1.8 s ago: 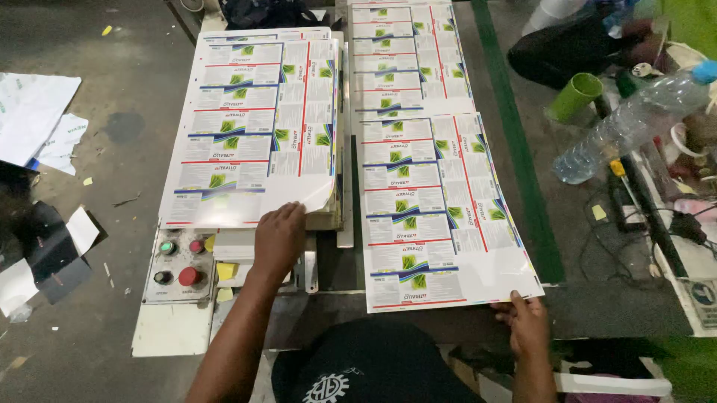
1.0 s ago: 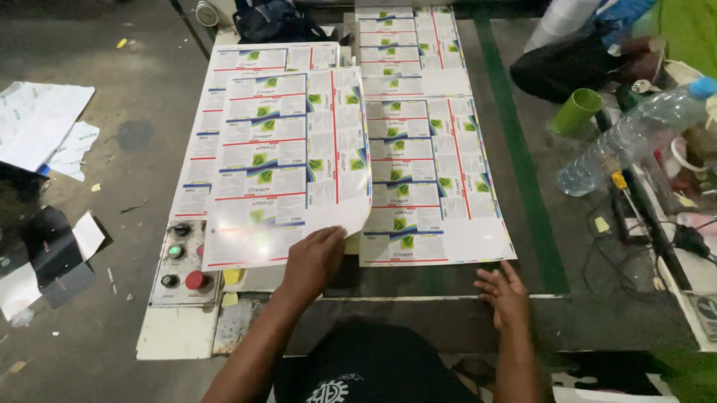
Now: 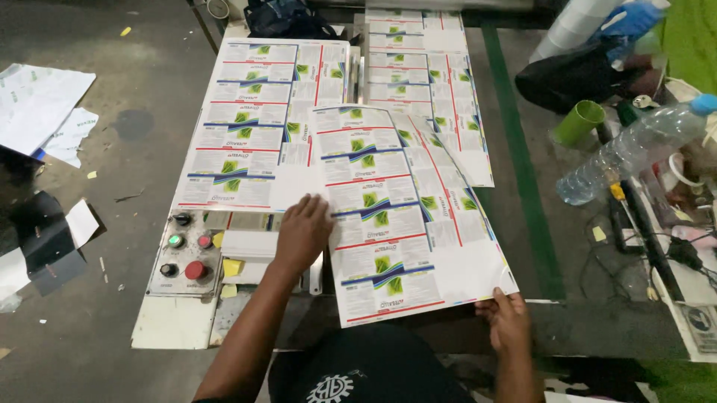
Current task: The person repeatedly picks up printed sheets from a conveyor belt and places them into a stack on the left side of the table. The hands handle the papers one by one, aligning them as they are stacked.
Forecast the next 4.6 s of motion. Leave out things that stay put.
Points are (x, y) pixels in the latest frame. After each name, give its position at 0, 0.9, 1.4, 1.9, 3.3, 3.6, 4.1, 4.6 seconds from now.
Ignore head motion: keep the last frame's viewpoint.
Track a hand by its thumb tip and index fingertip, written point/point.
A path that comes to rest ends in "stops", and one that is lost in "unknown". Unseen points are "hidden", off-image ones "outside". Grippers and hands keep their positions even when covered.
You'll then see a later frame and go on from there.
printed label sheet: (403, 207) (428, 215) (420, 44) stops
printed label sheet: (269, 119) (272, 135) (299, 157) (332, 199) (416, 213) (417, 186) (415, 29) (415, 29)
printed label sheet: hidden hidden hidden (271, 92) (248, 114) (249, 119) (336, 158) (401, 202)
left hand: (332, 225)/(329, 208) (305, 217)/(304, 209) (333, 238)/(332, 228) (398, 287)/(395, 277) (295, 210)/(297, 194) (296, 208)/(299, 205) (374, 244)/(372, 236) (398, 274)/(399, 255)
right hand: (497, 290)/(494, 287) (501, 305)/(499, 300) (498, 271)/(505, 263) (405, 289)/(397, 282) (508, 309)/(506, 302) (500, 264)/(498, 264) (435, 275)/(429, 266) (449, 276)/(444, 271)

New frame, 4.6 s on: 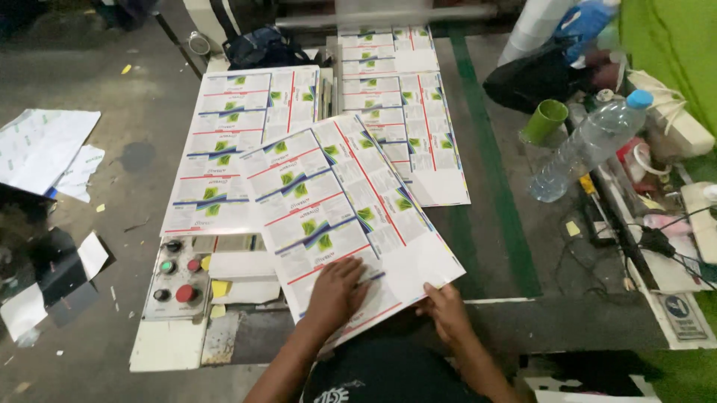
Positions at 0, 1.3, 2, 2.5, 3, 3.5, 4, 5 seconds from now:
printed label sheet: (342, 222) (378, 202) (305, 76) stops
printed label sheet: (247, 134) (225, 140) (271, 199) (344, 219) (390, 219) (378, 213) (339, 61) (339, 61)
printed label sheet: hidden hidden hidden (228, 141) (228, 145) (236, 164) (242, 178) (387, 211)
left hand: (368, 288)/(369, 268) (275, 228)/(271, 218) (360, 284)/(358, 275) (306, 243)/(305, 231) (270, 234)/(264, 216) (280, 238)/(279, 232) (299, 250)/(297, 240) (293, 229)/(266, 200)
right hand: (425, 284)/(420, 279) (456, 281)/(455, 276) (387, 292)/(383, 273) (443, 284)/(440, 276) (487, 300)/(488, 288) (466, 293)/(466, 284) (452, 271)/(453, 261) (478, 285)/(478, 276)

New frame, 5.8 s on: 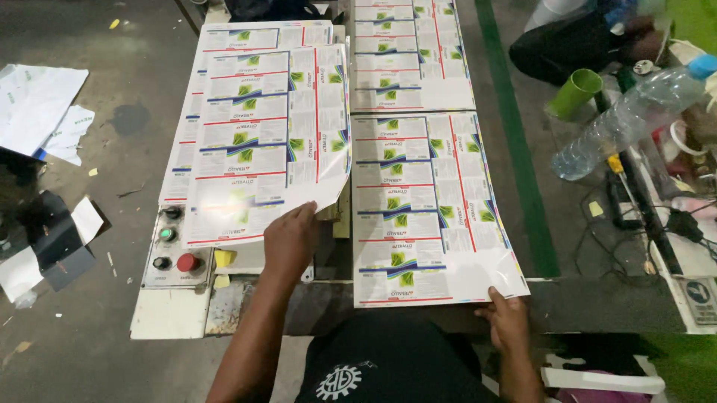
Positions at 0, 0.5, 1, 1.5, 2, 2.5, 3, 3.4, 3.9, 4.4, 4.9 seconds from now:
printed label sheet: (428, 201) (392, 72) (392, 72) (392, 72) (392, 72) (392, 72) (392, 72) (392, 72) (392, 72) hidden hidden
printed label sheet: (273, 139) (278, 158) (337, 203) (412, 200) (440, 205) (422, 197) (396, 36) stops
printed label sheet: hidden hidden (246, 112) (246, 112) (255, 134) (273, 146) (281, 167) (333, 194) (410, 197) (430, 206) (423, 194)
printed label sheet: hidden hidden hidden hidden hidden hidden hidden (246, 108) (246, 108) (253, 124) (272, 142)
left hand: (312, 219)/(313, 205) (321, 232)/(321, 219) (420, 296)/(415, 269) (310, 211)/(288, 184) (285, 208)/(285, 196) (310, 220)/(309, 212) (327, 240)/(327, 227) (414, 286)/(404, 262) (308, 210)/(295, 191) (286, 210)/(286, 200) (310, 222)/(308, 217)
right hand: (492, 290)/(492, 281) (483, 265)/(481, 255) (428, 270)/(422, 256) (501, 274)/(501, 261) (514, 292)/(513, 285) (493, 284)/(495, 274) (478, 263)/(478, 251) (423, 269)/(409, 274) (491, 277)/(487, 271) (500, 294)/(498, 288) (489, 283)/(486, 277)

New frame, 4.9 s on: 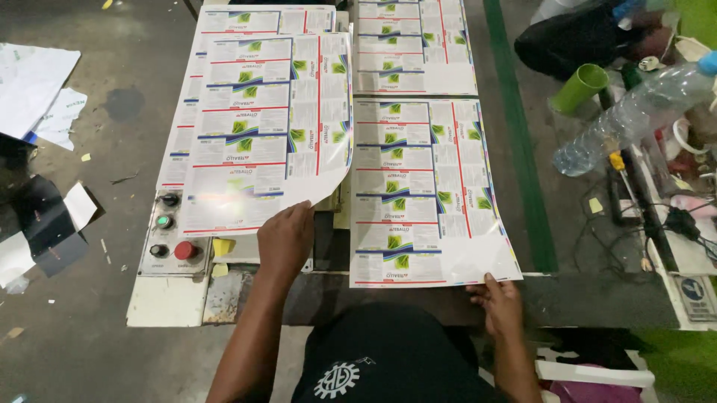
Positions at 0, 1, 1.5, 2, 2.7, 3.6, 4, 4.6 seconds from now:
printed label sheet: (426, 186) (396, 11) (396, 11) (396, 11) (396, 11) (396, 11) (396, 11) hidden
printed label sheet: (273, 129) (336, 191) (409, 191) (433, 198) (420, 166) (398, 98) stops
printed label sheet: hidden (246, 95) (246, 95) (251, 111) (269, 134) (344, 190) (416, 187) (428, 197)
printed label sheet: hidden hidden hidden hidden hidden (245, 95) (245, 95) (260, 120)
left hand: (310, 212)/(308, 206) (410, 271)/(402, 247) (309, 200)/(283, 173) (287, 192)/(286, 185) (310, 211)/(308, 207) (368, 240)/(362, 217) (318, 216)/(288, 177) (299, 198)/(298, 190)
right hand: (487, 276)/(484, 270) (421, 257)/(412, 261) (487, 269)/(482, 263) (500, 286)/(498, 279) (481, 244)/(479, 238) (450, 255)/(441, 258) (501, 270)/(496, 270) (504, 286)/(501, 281)

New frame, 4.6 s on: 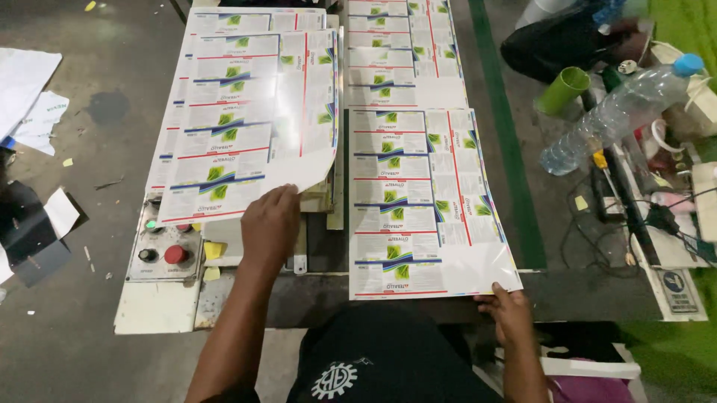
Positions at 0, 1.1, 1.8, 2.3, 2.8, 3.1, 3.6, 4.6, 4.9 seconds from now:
printed label sheet: (423, 197) (397, 49) (397, 49) (397, 49) (397, 49) (397, 49) (397, 49) hidden hidden
printed label sheet: (255, 121) (323, 186) (417, 193) (426, 199) (411, 169) (392, 34) stops
printed label sheet: hidden (234, 86) (240, 103) (256, 126) (262, 136) (273, 155) (329, 192) (425, 200) (415, 194)
printed label sheet: hidden hidden hidden hidden hidden hidden (238, 88) (252, 123) (265, 135)
left hand: (294, 198)/(293, 191) (412, 279)/(406, 254) (303, 213)/(288, 182) (297, 203)/(297, 192) (308, 214)/(307, 200) (333, 235)/(333, 222) (402, 273)/(396, 247) (288, 201)/(284, 189) (303, 212)/(301, 200)
right hand: (496, 285)/(494, 280) (423, 259)/(409, 259) (500, 274)/(498, 267) (497, 287)/(494, 281) (476, 247)/(472, 244) (471, 261)/(472, 248) (430, 259)/(421, 259) (500, 286)/(497, 281) (491, 281)/(486, 277)

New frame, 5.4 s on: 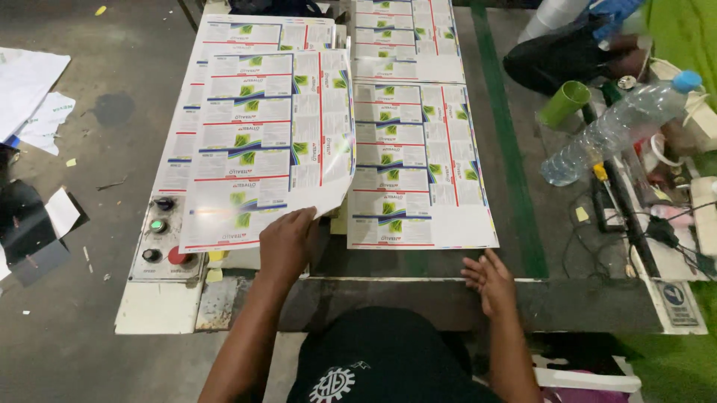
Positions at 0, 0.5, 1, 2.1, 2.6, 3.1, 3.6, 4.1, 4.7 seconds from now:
printed label sheet: (274, 143) (329, 188) (394, 193) (422, 180) (413, 58) stops
printed label sheet: hidden (251, 94) (251, 94) (273, 132) (288, 159) (348, 193) (417, 198) (429, 206) (420, 169)
printed label sheet: hidden hidden hidden hidden hidden (250, 100) (250, 100) (262, 119) (275, 135)
left hand: (314, 223)/(314, 211) (412, 282)/(404, 259) (307, 199)/(300, 182) (308, 211)/(307, 203) (350, 243)/(349, 232) (379, 251)/(369, 227) (310, 216)/(284, 173) (291, 198)/(290, 189) (310, 215)/(309, 206)
right hand: (483, 258)/(485, 249) (422, 268)/(415, 266) (481, 273)/(477, 269) (480, 261)/(478, 255) (456, 267)/(454, 256) (442, 268)/(435, 267) (500, 283)/(498, 276) (497, 297)/(496, 289) (484, 257)/(481, 250)

